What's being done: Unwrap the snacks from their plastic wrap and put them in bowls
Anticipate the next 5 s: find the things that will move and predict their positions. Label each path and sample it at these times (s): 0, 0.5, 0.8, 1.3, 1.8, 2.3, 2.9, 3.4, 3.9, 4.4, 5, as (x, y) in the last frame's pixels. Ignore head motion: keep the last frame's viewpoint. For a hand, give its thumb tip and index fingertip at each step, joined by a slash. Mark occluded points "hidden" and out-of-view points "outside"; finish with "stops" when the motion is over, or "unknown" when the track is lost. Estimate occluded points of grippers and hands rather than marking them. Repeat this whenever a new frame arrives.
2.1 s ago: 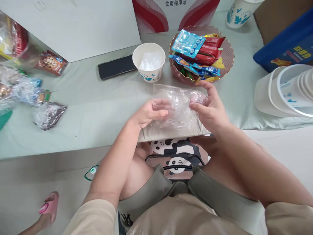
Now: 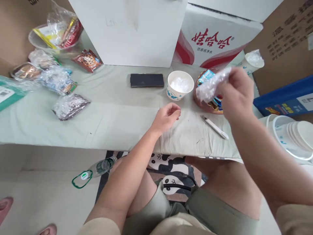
clear plastic wrap sheet: (212, 85) (179, 84) hidden hidden hidden hidden hidden (182, 80) stops
clear plastic wrap sheet: (63, 23) (63, 23) (63, 23) (63, 23) (67, 33) (71, 43) (116, 71) (188, 120) (194, 112) (193, 118) (192, 124)
bunch of red and yellow snack bars: (71, 34) (71, 34) (71, 34) (71, 34) (73, 41) (75, 48) (121, 76) (187, 122) (189, 115) (188, 125) (189, 122)
left hand: (181, 113)/(180, 112) (168, 105)/(167, 109) (144, 93)/(145, 101) (105, 94)/(105, 98) (100, 99)/(97, 100) (101, 95)/(102, 98) (103, 85)/(113, 84) (186, 119)/(185, 109) unknown
right hand: (209, 86)/(210, 83) (176, 86)/(179, 85) unknown

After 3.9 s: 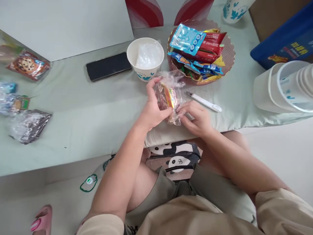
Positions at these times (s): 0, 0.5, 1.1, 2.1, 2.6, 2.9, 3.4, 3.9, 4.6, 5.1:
clear plastic wrap sheet: (169, 93) (171, 101) (172, 108) (180, 107) (179, 107) (178, 107) (180, 105) (181, 107) (181, 112) (179, 115)
bunch of red and yellow snack bars: (167, 99) (170, 109) (171, 106) (179, 109) (177, 109) (177, 109) (179, 109) (181, 111) (185, 116) (183, 124)
white utility knife: (204, 102) (204, 102) (204, 102) (211, 107) (199, 110) (193, 116) (197, 127) (251, 115) (213, 101) (213, 101)
right hand: (178, 116)/(177, 118) (178, 123)/(179, 123) (177, 111)/(179, 112) (215, 125)/(202, 120) (196, 115)/(195, 108) (191, 121)/(189, 117) (195, 131)/(191, 127) (242, 123)/(242, 117) (199, 123)/(196, 126) (213, 117)/(212, 104)

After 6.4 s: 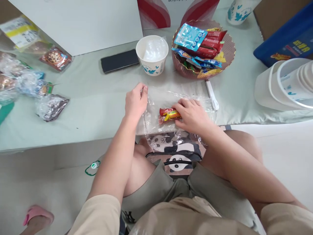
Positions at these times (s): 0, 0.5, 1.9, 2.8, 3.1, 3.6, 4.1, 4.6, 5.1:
clear plastic wrap sheet: (171, 121) (168, 115) (172, 120) (164, 109) (168, 109) (168, 107) (169, 104) (171, 109) (168, 114)
bunch of red and yellow snack bars: (171, 114) (168, 114) (227, 43) stops
left hand: (147, 86)/(148, 92) (143, 83)/(146, 89) (147, 82)/(150, 87) (139, 76)/(141, 84) (141, 75)/(141, 85) (141, 75)/(142, 84) (142, 77)/(143, 86) (150, 83)/(150, 90) (149, 81)/(147, 88)
right hand: (178, 117)/(173, 108) (179, 116)/(174, 110) (226, 42)/(225, 42) (181, 112)/(176, 104) (190, 101)/(185, 105) (187, 102)/(184, 103) (191, 98)/(189, 99) (191, 102)/(191, 101) (185, 107)/(195, 109)

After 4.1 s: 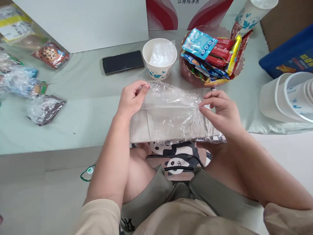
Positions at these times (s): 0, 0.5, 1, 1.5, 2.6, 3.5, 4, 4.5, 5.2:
clear plastic wrap sheet: (176, 112) (177, 117) (175, 122) (201, 114) (191, 101) (193, 106) (185, 106) (198, 113) (184, 109)
left hand: (150, 84)/(149, 91) (157, 89)/(156, 95) (156, 87)/(153, 93) (157, 82)/(155, 91) unknown
right hand: (199, 108)/(197, 108) (199, 111)/(198, 110) (192, 115)/(202, 118) (270, 88)/(266, 100) (256, 95)/(253, 98) (232, 97)/(236, 100) (219, 110)/(221, 109) (232, 104)/(238, 110) (223, 111)/(225, 97)

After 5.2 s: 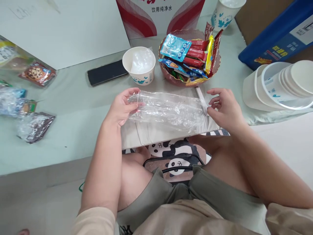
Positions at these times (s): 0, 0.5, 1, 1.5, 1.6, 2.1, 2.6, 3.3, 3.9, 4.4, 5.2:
clear plastic wrap sheet: (170, 112) (164, 133) (166, 110) (169, 109) (168, 110) (166, 108) (165, 120) (168, 104) (166, 110) (167, 114) (169, 108)
left hand: (143, 106)/(141, 92) (144, 109)/(141, 86) (163, 111)/(162, 107) (150, 100)/(154, 111) (155, 104)/(154, 113) (152, 110)/(154, 101) (155, 115)/(151, 91) (161, 108)/(161, 103) (148, 90)/(152, 106) (155, 105)/(152, 102) (158, 106)/(158, 107)
right hand: (207, 109)/(207, 96) (165, 124)/(166, 119) (176, 108)/(173, 107) (191, 94)/(187, 105) (192, 93)/(185, 100) (188, 113)/(185, 120) (172, 119)/(177, 89) (176, 111)/(174, 103) (183, 100)/(179, 109) (174, 113)/(177, 114) (166, 110)/(173, 105)

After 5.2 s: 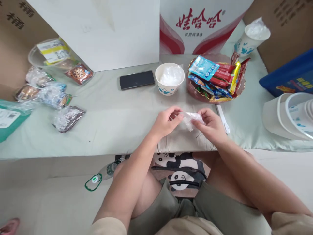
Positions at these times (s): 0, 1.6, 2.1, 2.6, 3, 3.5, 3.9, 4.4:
clear plastic wrap sheet: (191, 119) hidden hidden hidden hidden (173, 73) stops
wrapped red-brown cookie packet: (80, 74) (81, 83) (35, 106) (37, 104) hidden hidden hidden (207, 121)
wrapped dark brown snack packet: (68, 118) (68, 118) (68, 118) (71, 123) (79, 121) (117, 127) (165, 126) (172, 120)
wrapped blue and green snack packet: (56, 99) (56, 99) (56, 99) (60, 110) (60, 110) (107, 108) (174, 110) (190, 101)
left hand: (184, 116)/(182, 116) (91, 109)/(87, 113) (98, 107)/(95, 114) (119, 105)/(113, 115) (120, 104)/(115, 111) (133, 100)/(133, 107) (164, 152)/(160, 156) (174, 127)/(174, 114)
right hand: (191, 121)/(197, 117) (87, 88)/(74, 81) (44, 109)/(23, 106) (68, 125)/(62, 116) (62, 128)/(50, 115) (108, 127)/(112, 120) (167, 122)/(170, 121) (199, 121)/(195, 117)

